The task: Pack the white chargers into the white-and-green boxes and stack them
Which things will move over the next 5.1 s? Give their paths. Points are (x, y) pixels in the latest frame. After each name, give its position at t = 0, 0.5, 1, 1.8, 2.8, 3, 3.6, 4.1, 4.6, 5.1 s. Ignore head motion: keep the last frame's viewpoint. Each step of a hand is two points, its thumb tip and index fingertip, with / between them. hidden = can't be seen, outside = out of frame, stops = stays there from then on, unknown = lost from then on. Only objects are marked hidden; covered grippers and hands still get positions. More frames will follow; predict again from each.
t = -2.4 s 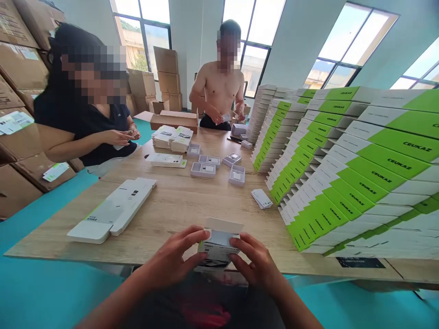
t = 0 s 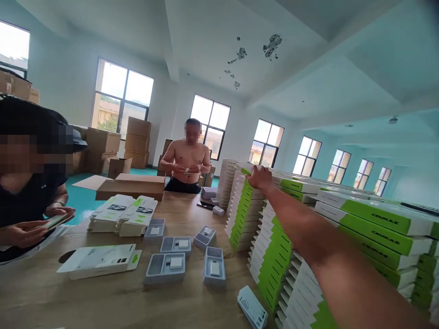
right hand: (242, 172)/(245, 165) outside/(185, 323) outside outside outside outside outside outside outside outside

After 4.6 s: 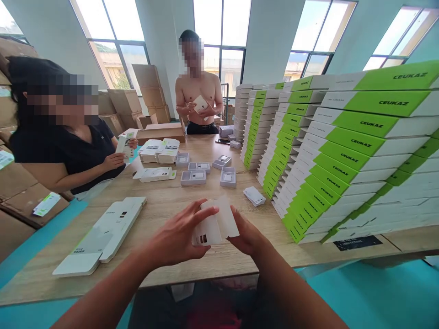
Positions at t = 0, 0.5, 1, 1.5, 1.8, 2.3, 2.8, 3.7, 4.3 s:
white-and-green charger box: (213, 226) (203, 226) (206, 234) (202, 223) (202, 216) (204, 219) (205, 223) (199, 217) (199, 217)
left hand: (201, 245)/(216, 209) (202, 239)/(214, 218) (195, 230)/(210, 224) (190, 231)/(208, 225) (194, 228)/(213, 214) (195, 229)/(201, 219) (196, 233)/(201, 224) (189, 228)/(191, 219) (189, 223)/(184, 205)
right hand: (233, 203)/(208, 212) (205, 216)/(207, 228) (204, 219)/(213, 238) (212, 215)/(214, 222) (217, 230)/(211, 219) (213, 211)/(213, 222) (214, 216)/(220, 224) (210, 224)/(206, 212) (214, 216)/(208, 204)

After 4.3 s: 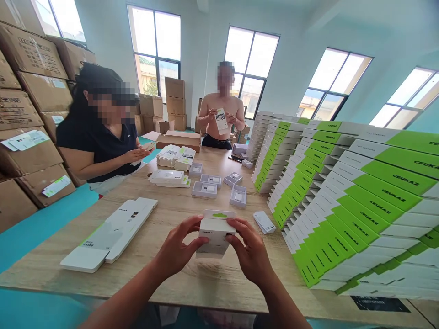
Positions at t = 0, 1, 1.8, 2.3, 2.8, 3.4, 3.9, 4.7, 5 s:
white-and-green charger box: (215, 234) (201, 212) (204, 207) (197, 204) (201, 207) (211, 214) (209, 214) (222, 277) (221, 285)
plastic tray with white charger: (239, 196) (239, 196) (237, 193) (238, 209) (221, 240) (226, 226) (223, 227) (222, 276) hidden
left hand: (205, 238)/(202, 217) (200, 214)/(200, 205) (195, 212)/(197, 202) (193, 208)/(192, 197) (190, 213)/(196, 201) (195, 218)/(204, 209) (197, 217)/(204, 209) (203, 290)/(213, 276) (200, 298)/(209, 297)
right hand: (231, 236)/(226, 222) (263, 218)/(263, 222) (233, 205)/(233, 201) (229, 221)/(231, 203) (225, 250)/(217, 230) (224, 234)/(228, 213) (217, 234)/(228, 201) (238, 291)/(230, 278) (238, 300)/(233, 295)

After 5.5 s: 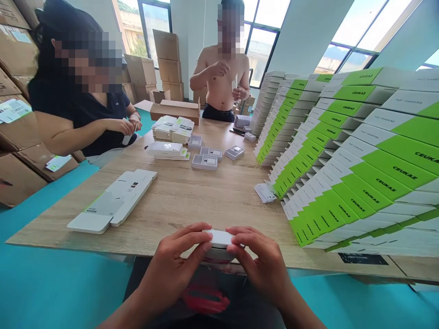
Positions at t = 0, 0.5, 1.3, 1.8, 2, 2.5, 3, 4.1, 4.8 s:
white-and-green charger box: (219, 243) (222, 239) (297, 55) (301, 71) (301, 71) (301, 71) (301, 71) (301, 71) hidden
left hand: (206, 244)/(214, 242) (208, 248)/(209, 223) unknown
right hand: (231, 249)/(230, 248) (240, 245)/(241, 238) (292, 63)/(306, 54) (258, 90)/(262, 87) (258, 90)/(261, 88) (226, 185)/(227, 174) (264, 187)/(268, 183) (262, 192)/(265, 179) (203, 186)/(200, 182)

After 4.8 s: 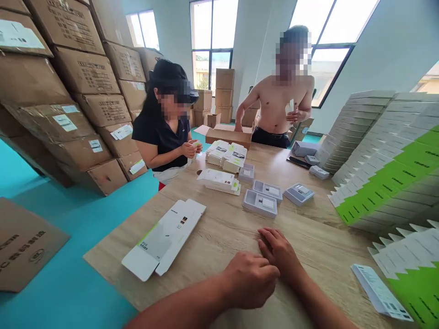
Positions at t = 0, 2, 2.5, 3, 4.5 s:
white-and-green charger box: hidden hidden (257, 239) (264, 247) (262, 221)
right hand: (260, 240)/(256, 232) (376, 297)/(372, 281) (379, 299)/(366, 294) (389, 289)/(373, 285) unknown

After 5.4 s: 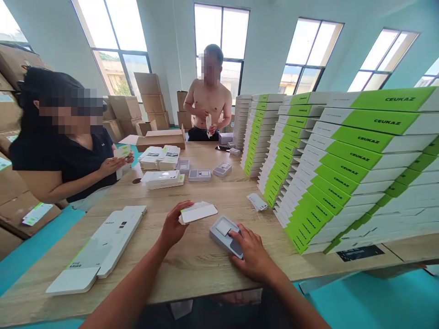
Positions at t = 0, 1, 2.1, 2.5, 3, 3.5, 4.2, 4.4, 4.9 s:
white-and-green charger box: (198, 213) (203, 226) (207, 258) (192, 239) (196, 240) (203, 235) (218, 264) (216, 266) (211, 273)
plastic tray with white charger: (228, 237) (223, 247) (226, 236) (226, 234) (231, 251) (204, 235) (217, 261) (215, 264) hidden
left hand: (191, 216)/(193, 204) (199, 227)/(203, 214) (191, 286)/(221, 242) (189, 268)/(206, 220) (187, 266)/(206, 220) (199, 262)/(216, 220) (196, 288)/(188, 257) (199, 284)/(198, 257) (189, 283)/(200, 283)
right hand: (234, 257)/(228, 235) (212, 224)/(201, 225) (203, 234)/(209, 246) (223, 253)/(228, 225) (242, 274)/(232, 235) (208, 257)/(224, 206) (232, 287)/(244, 255) (228, 283)/(228, 261) (232, 279)/(224, 279)

